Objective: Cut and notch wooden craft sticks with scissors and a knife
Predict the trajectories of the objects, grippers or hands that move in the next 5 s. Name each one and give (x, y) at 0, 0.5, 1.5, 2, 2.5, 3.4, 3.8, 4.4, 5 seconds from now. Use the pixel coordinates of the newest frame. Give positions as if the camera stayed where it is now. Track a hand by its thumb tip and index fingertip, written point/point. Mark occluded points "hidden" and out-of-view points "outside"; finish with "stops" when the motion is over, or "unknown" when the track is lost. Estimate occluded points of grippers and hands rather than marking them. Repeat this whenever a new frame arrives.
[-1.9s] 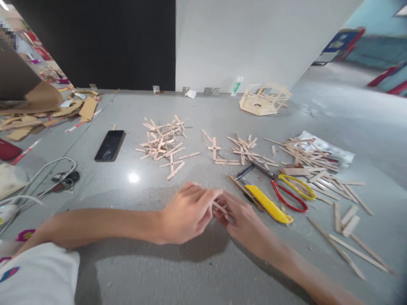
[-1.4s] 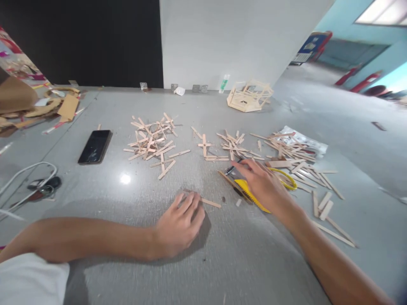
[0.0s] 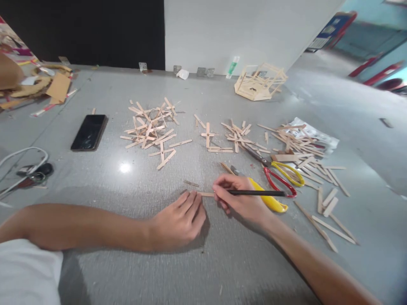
black pen: (252, 192) (235, 193) stops

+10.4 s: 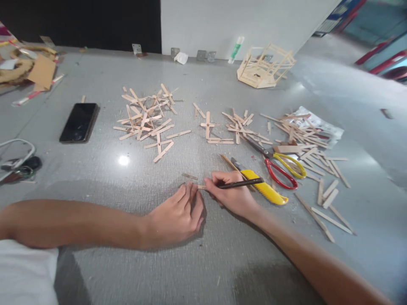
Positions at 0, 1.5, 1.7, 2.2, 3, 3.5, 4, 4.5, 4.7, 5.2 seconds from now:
black pen: (235, 184) (250, 175) (250, 175) (258, 178) (233, 181) stops
left hand: (203, 218)/(201, 194) (176, 186)/(184, 191) (173, 187)/(186, 189) (205, 220)/(204, 198) (204, 223)/(202, 196) stops
right hand: (204, 180)/(220, 194) (214, 168)/(223, 182) (214, 168)/(223, 181) (226, 163)/(231, 173) (201, 175)/(211, 191) stops

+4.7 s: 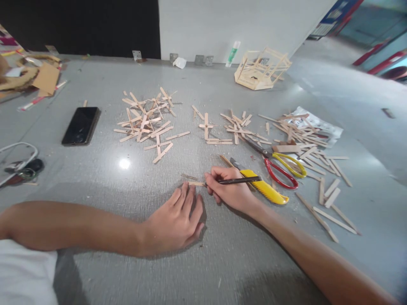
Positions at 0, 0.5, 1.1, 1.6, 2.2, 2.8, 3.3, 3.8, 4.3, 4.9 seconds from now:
flat wooden craft stick: (201, 184) (201, 184) (200, 184) (203, 184) (207, 185) (203, 182) (204, 180) (210, 188) (206, 188) (203, 188)
black pen: (233, 180) (233, 181) (232, 180) (239, 174) (251, 172) (240, 201) (245, 189) (253, 186) (240, 181) (236, 186)
right hand: (201, 176)/(212, 190) (201, 176)/(212, 191) (200, 177)/(213, 193) (207, 172)/(221, 187) (218, 164)/(228, 180) (213, 185)/(213, 192) (218, 176)/(216, 183) (215, 175)/(217, 180) (204, 182)/(216, 191) (202, 180)/(212, 195)

